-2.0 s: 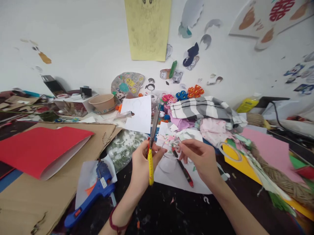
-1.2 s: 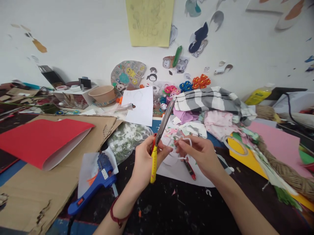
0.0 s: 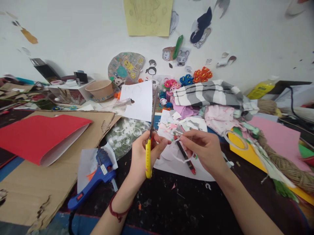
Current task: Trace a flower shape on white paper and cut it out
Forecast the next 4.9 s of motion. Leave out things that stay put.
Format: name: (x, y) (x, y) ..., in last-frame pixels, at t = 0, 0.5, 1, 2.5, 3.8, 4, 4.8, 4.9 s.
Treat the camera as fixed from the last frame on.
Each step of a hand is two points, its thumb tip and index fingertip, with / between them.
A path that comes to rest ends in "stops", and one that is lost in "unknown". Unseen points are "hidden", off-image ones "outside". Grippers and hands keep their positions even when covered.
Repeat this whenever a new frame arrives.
red and yellow handled scissors: (150, 138) (154, 140) (145, 138) (145, 137) (162, 142) (156, 141) (152, 139) (152, 139)
left hand: (169, 139)/(158, 143) (172, 144)/(160, 145) (165, 139)/(153, 143) (163, 138)/(153, 141) (173, 149)/(165, 150) (171, 144)/(162, 147) (170, 144)/(158, 148) (169, 143)/(158, 147)
right hand: (180, 138)/(181, 142) (181, 138)/(180, 140) (186, 140)/(183, 144) (185, 144)/(185, 148) (178, 148)/(177, 150) (180, 144)/(179, 147) (182, 142)/(180, 149) (181, 143)/(181, 152)

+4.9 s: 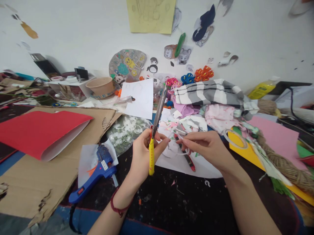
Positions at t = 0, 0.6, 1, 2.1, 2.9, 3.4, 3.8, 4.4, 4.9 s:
red and yellow handled scissors: (153, 136) (161, 136) (157, 136) (158, 135) (155, 133) (154, 135) (156, 136) (155, 135) (150, 132)
thin white paper cutout: (180, 144) (178, 142) (180, 140) (183, 137) (183, 142) (184, 140) (185, 139) (186, 139) (187, 136)
right hand: (182, 140)/(181, 149) (180, 140)/(180, 145) (183, 141)/(182, 142) (184, 138)/(189, 143) (184, 138)/(184, 144) (183, 143)/(183, 141) (183, 143)/(183, 137) (187, 135)/(188, 138) (191, 131)/(192, 134)

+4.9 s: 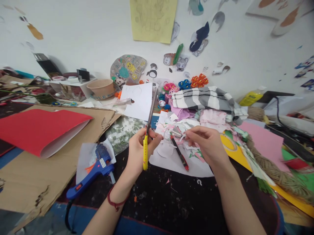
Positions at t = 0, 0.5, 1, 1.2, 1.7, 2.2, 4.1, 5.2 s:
red and yellow handled scissors: (148, 132) (148, 131) (148, 132) (157, 132) (171, 137) (170, 125) (155, 142) (162, 144)
thin white paper cutout: (182, 137) (181, 136) (180, 137) hidden hidden hidden hidden (184, 155)
left hand: (162, 135)/(154, 139) (165, 137)/(155, 139) (165, 138)/(155, 139) (168, 141)/(159, 141) (175, 149)/(168, 149) (166, 141)/(161, 138) (175, 147)/(162, 151) (181, 150)/(167, 153)
right hand: (185, 132)/(186, 135) (186, 131)/(188, 136) (183, 132)/(183, 134) (185, 128)/(181, 125) (180, 146)/(178, 147) (186, 154)/(186, 153) unknown

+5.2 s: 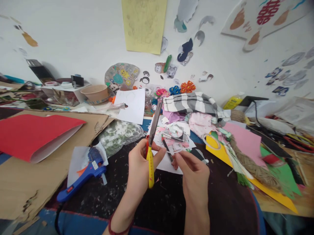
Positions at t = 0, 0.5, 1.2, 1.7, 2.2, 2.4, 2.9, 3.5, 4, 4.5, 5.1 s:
red and yellow handled scissors: (150, 144) (151, 143) (154, 159) (158, 171) (160, 171) stops
thin white paper cutout: (170, 153) (170, 153) (181, 161) (185, 157) (182, 161) stops
left hand: (166, 149)/(155, 151) (165, 148)/(155, 151) (154, 171)/(148, 158) (159, 187)/(151, 170) (163, 188)/(153, 171) (164, 190)/(154, 171) (164, 192)/(154, 172) (164, 190)/(155, 172) (162, 188)/(153, 175) (160, 186)/(154, 173) (159, 187)/(154, 173)
right hand: (176, 154)/(176, 153) (175, 154)/(176, 155) (182, 153)/(184, 154) (183, 162)/(185, 159) (181, 164)/(181, 163) (180, 165)/(182, 163) (179, 167)/(180, 169) (178, 166)/(180, 165) (179, 166)/(181, 166) (179, 166)/(180, 170) (180, 166)/(180, 171)

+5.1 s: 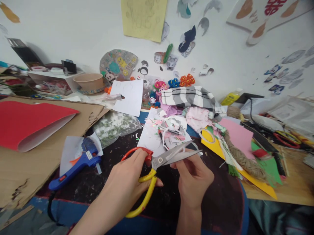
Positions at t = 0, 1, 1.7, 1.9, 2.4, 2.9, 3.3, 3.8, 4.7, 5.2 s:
red and yellow handled scissors: (156, 163) (157, 165) (157, 166) (157, 166) (158, 167) (158, 167) (158, 166) (143, 149) (152, 140) (153, 140)
thin white paper cutout: (177, 152) (180, 154) (182, 152) (182, 152) (184, 152) (186, 153) (185, 152) (188, 152) (181, 149) (183, 149)
left hand: (154, 176)/(149, 164) (153, 180)/(149, 166) (154, 178)/(150, 168) (154, 179)/(150, 169) (155, 181)/(150, 171) (156, 180)/(152, 171) (150, 180)/(151, 169) (155, 158)/(146, 158) (175, 145)/(162, 145) (174, 144)/(161, 146)
right hand: (176, 157)/(176, 161) (180, 157)/(177, 163) (181, 157)/(179, 164) (181, 157)/(179, 164) (181, 156)/(179, 163) (182, 157)/(181, 159) (182, 157)/(183, 158) (186, 154)/(185, 154) (179, 153)/(180, 153) (182, 152)/(181, 154)

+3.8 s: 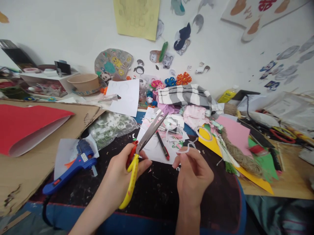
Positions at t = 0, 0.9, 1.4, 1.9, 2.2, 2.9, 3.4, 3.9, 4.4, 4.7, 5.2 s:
red and yellow handled scissors: (138, 149) (146, 141) (147, 140) (150, 165) (152, 166) stops
thin white paper cutout: (183, 151) (176, 149) (178, 149) (186, 147) (181, 151) stops
left hand: (150, 158)/(142, 158) (170, 145)/(156, 145) (168, 144)/(156, 147) (156, 180)/(142, 164) (160, 183)/(145, 163) (158, 180)/(146, 162) (154, 179)/(146, 164) (151, 178)/(146, 165) (152, 178)/(147, 165) (152, 178)/(146, 167) (152, 179)/(146, 169)
right hand: (181, 154)/(180, 154) (175, 153)/(175, 153) (177, 152)/(177, 153) (181, 151)/(183, 151) (176, 156)/(177, 156) (171, 157)/(171, 161) (172, 157)/(171, 162) (173, 157)/(172, 161) (173, 156)/(171, 162) (173, 156)/(171, 162) (173, 156)/(172, 158)

